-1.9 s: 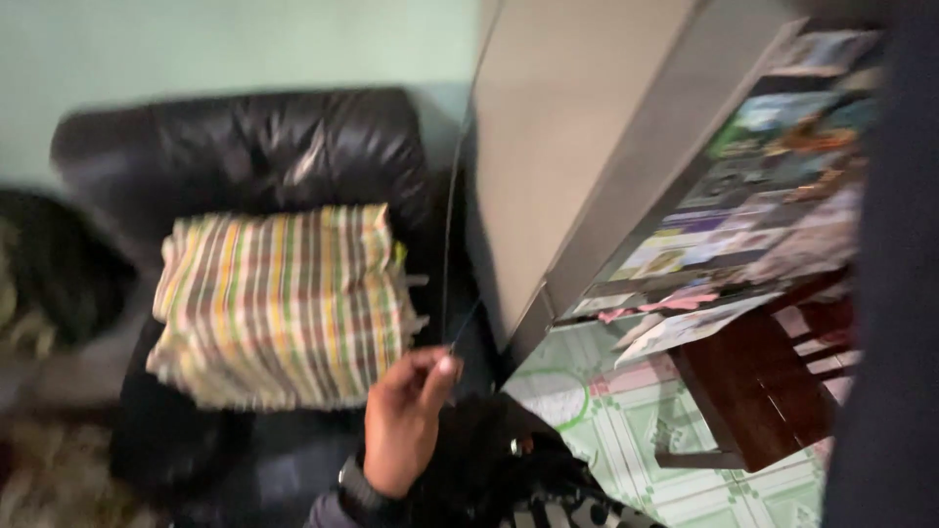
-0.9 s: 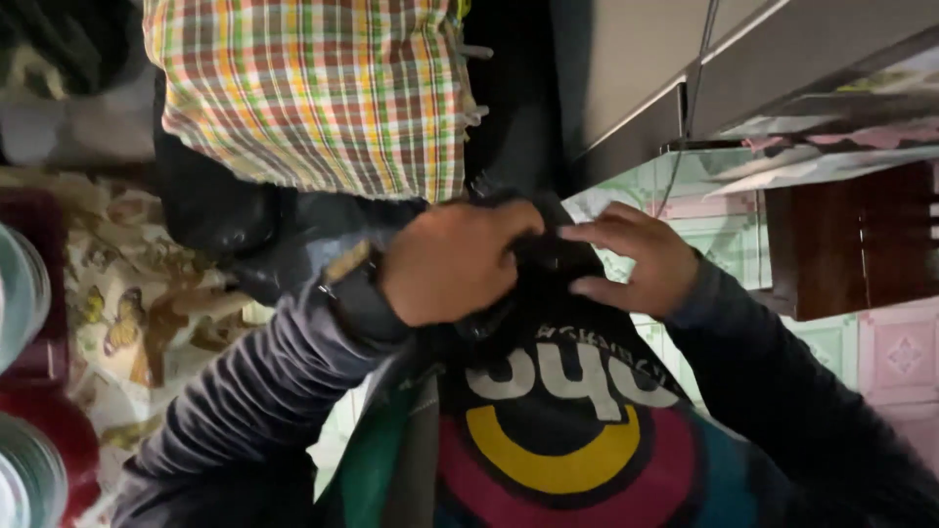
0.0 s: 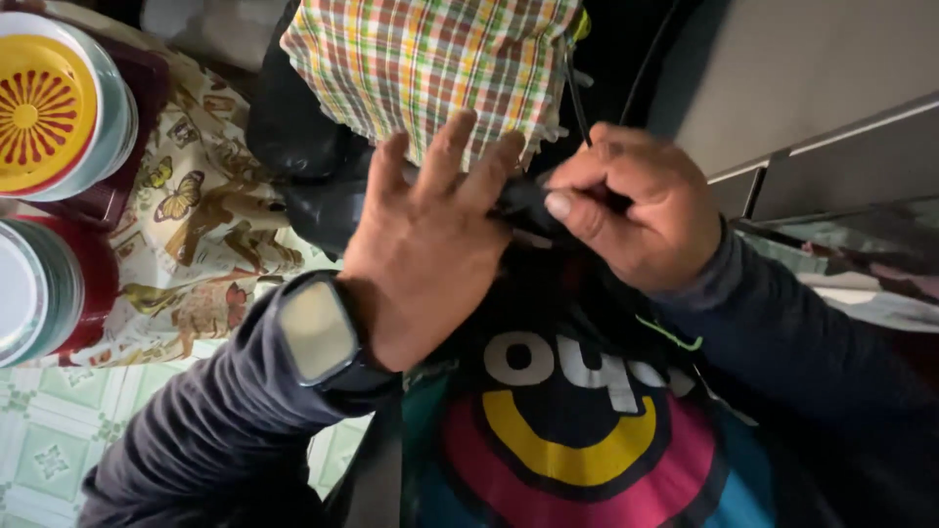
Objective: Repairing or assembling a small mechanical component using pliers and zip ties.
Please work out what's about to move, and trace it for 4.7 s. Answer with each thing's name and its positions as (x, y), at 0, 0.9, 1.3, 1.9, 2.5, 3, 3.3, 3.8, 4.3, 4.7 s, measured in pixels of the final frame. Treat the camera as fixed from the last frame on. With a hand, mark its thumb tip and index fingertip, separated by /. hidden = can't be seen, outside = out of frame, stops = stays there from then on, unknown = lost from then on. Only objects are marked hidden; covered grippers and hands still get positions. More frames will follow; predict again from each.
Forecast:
thin black cable: (580, 117) (589, 71) (580, 107) (589, 125) (634, 118) (591, 161) (580, 136) hidden hidden hidden
left hand: (487, 260)/(484, 242) (477, 395)/(451, 392) (460, 191)/(477, 132) (510, 234)/(530, 158) (463, 399)/(468, 388) (484, 304)/(499, 266) (489, 239)/(509, 214) (524, 359)/(516, 313) (555, 406)/(547, 367) (536, 313)/(550, 281)
right hand: (549, 205)/(560, 199) (554, 152)/(570, 151) (568, 195)/(564, 182) (594, 201)/(589, 215) (582, 199)/(593, 187) (564, 260)/(577, 240) (572, 226)/(565, 175) (668, 161)/(710, 99) (684, 211)/(705, 142) (653, 201)/(667, 160)

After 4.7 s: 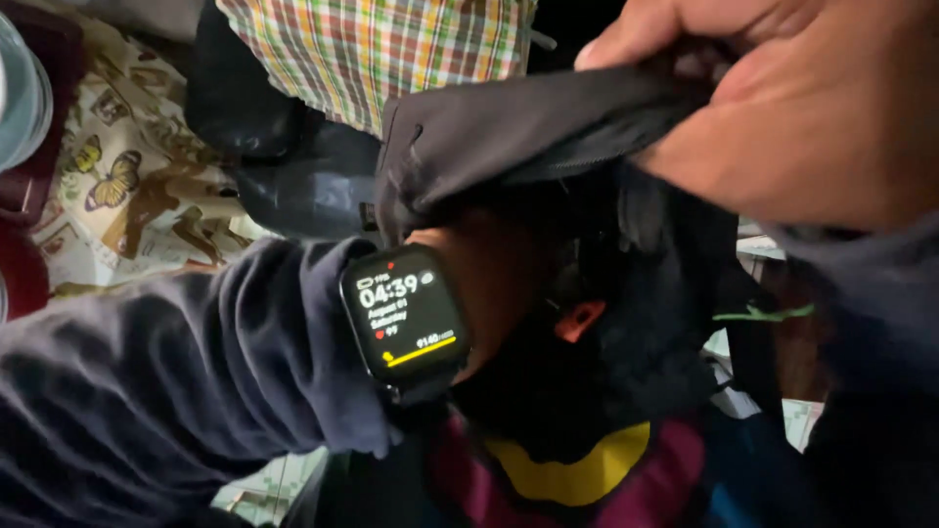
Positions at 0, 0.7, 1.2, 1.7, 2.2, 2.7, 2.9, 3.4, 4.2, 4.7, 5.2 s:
thin black cable: hidden hidden hidden hidden (645, 65) (556, 120) (522, 132) (544, 165) (348, 273) (308, 333) (312, 337)
orange plastic cable stripper: hidden hidden hidden hidden (394, 178) (472, 229) (440, 226) (362, 204) (206, 241) (228, 343) (231, 348)
left hand: (491, 277)/(506, 242) (477, 371)/(439, 340) (495, 291)/(491, 277) (531, 272)/(503, 269) (380, 208)/(369, 191) (449, 250)/(432, 238) (431, 257)/(410, 204) (334, 221)/(352, 141) (221, 278)/(227, 221) (237, 365)/(250, 325) (243, 366)/(247, 332)
right hand: (597, 141)/(608, 92) (614, 155)/(596, 104) (585, 152)/(585, 108) (591, 157)/(607, 106) (610, 153)/(609, 120) (511, 239)/(504, 189) (490, 246)/(480, 204) (528, 207)/(547, 165) (370, 290)/(368, 268) (326, 341)/(319, 324) (318, 340)/(318, 325)

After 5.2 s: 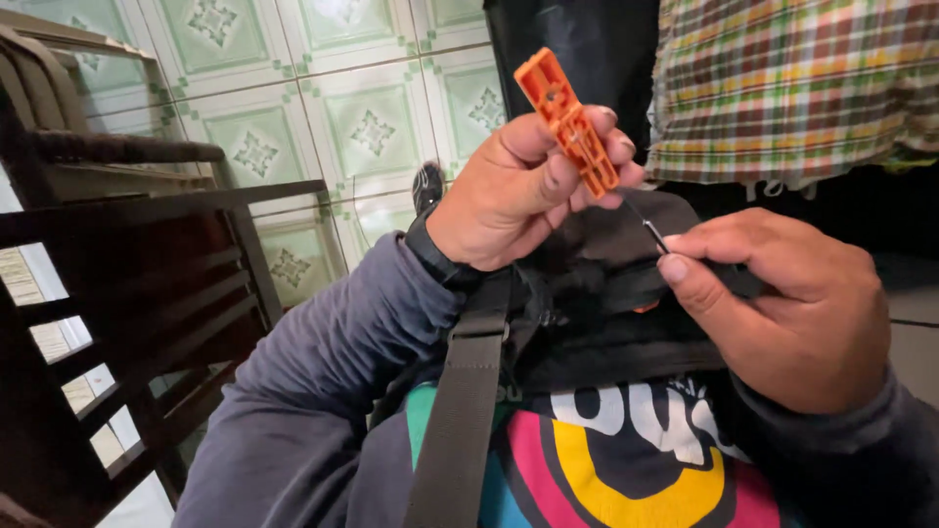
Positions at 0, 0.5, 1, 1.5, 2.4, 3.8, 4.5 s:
thin black cable: (656, 239) (680, 234) hidden hidden (650, 154) (634, 154) (623, 138)
orange plastic cable stripper: (568, 123) (548, 90) (608, 37) (538, 45) (539, 98) (582, 137) (599, 121)
left hand: (559, 159)/(597, 132) (541, 146)/(580, 112) (522, 135)/(563, 98) (517, 108)/(566, 58) (547, 149)/(568, 101) (571, 177)/(612, 129) (551, 120)/(614, 84)
right hand: (666, 256)/(678, 240) (725, 266)/(733, 252) unknown

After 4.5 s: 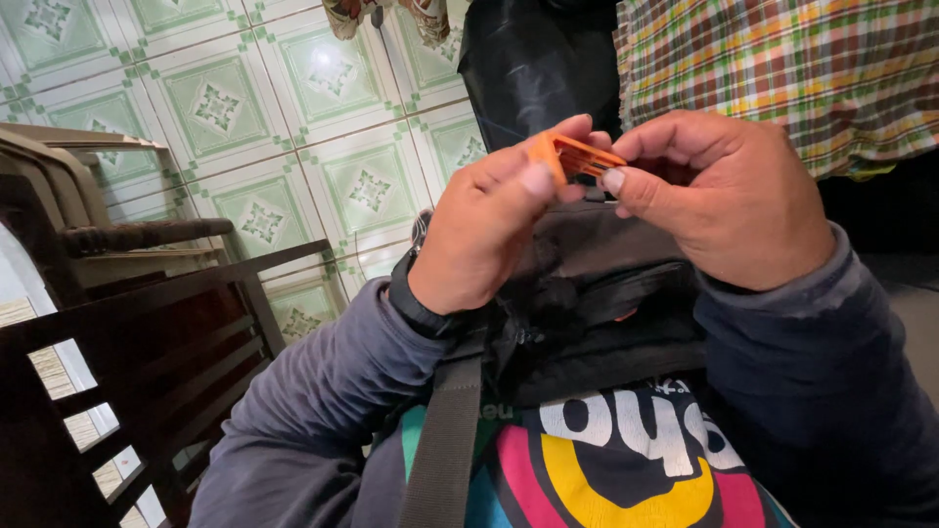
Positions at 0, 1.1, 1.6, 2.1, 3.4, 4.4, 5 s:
thin black cable: (596, 170) (596, 186) (671, 193) (660, 209) (671, 209) (874, 304) (912, 293)
orange plastic cable stripper: (572, 157) (547, 167) (435, 102) (520, 161) (524, 139) hidden hidden
left hand: (529, 157)/(584, 124) (563, 180)/(555, 134) (453, 107)/(447, 81) (594, 191)/(547, 162) (594, 162)/(546, 131) outside (721, 349)/(748, 345)
right hand: (613, 178)/(608, 161) (606, 198)/(618, 185) (680, 209)/(694, 196) (675, 221)/(690, 209) (688, 226)/(705, 214) (880, 325)/(896, 323) (769, 380)/(809, 329)

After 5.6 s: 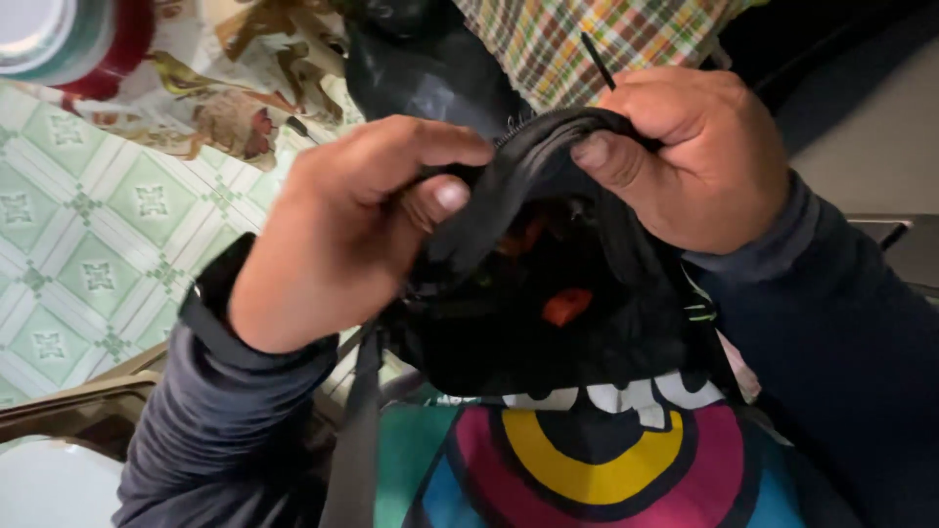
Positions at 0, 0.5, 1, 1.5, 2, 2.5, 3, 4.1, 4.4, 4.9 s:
thin black cable: (599, 63) (574, 80) (601, 96) (605, 162) (605, 155) (614, 130) (633, 167) (554, 168) (548, 167) (605, 154)
small clear plastic parts packet: hidden hidden hidden (550, 288) (533, 285) (512, 217) (511, 210) stops
left hand: (464, 184)/(476, 157) (545, 261)/(544, 254) (560, 281)/(559, 268) (545, 266)/(546, 250) (513, 241)/(515, 239) (515, 234)/(527, 224) (505, 226)/(536, 211) (496, 218)/(509, 184) (502, 221)/(501, 151) (491, 200)/(477, 119)
right hand: (572, 165)/(606, 164) (546, 192)/(578, 166) (570, 195)/(600, 168) (557, 248)/(557, 211) (521, 233)/(537, 218) (523, 197)/(547, 180) (522, 226)/(547, 216) (525, 261)/(518, 220) (524, 248)/(521, 226) (551, 220)/(562, 206)

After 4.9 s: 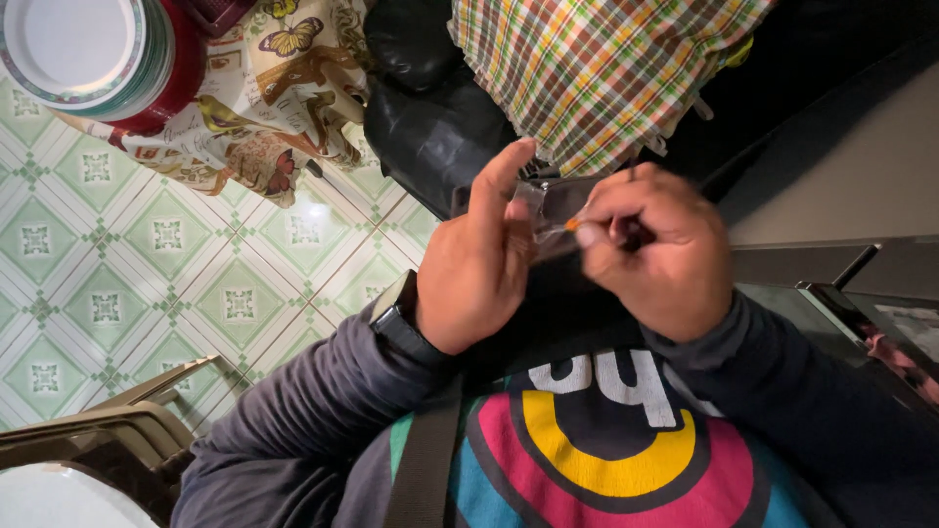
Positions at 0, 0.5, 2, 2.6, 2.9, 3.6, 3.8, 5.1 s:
thin black cable: (632, 173) (768, 169) (767, 102) (736, 113) (734, 121) (716, 168) (701, 176) (662, 171)
small orange connector cap: (572, 224) (697, 237) (680, 142) (659, 156) (654, 163) (632, 212) (625, 219) (602, 215)
left hand: (526, 213)/(518, 139) (531, 237)/(554, 198) (594, 288)/(600, 267) (574, 263)/(579, 252) (600, 267)/(607, 253) (619, 227)/(635, 213) (618, 234)/(624, 216) (600, 230)/(602, 226)
right hand: (581, 233)/(592, 219) (714, 239)/(716, 235) (683, 151)/(699, 153) (665, 160)/(678, 163) (664, 172)/(677, 166) (631, 224)/(655, 206) (626, 226)/(647, 211) (602, 225)/(625, 212)

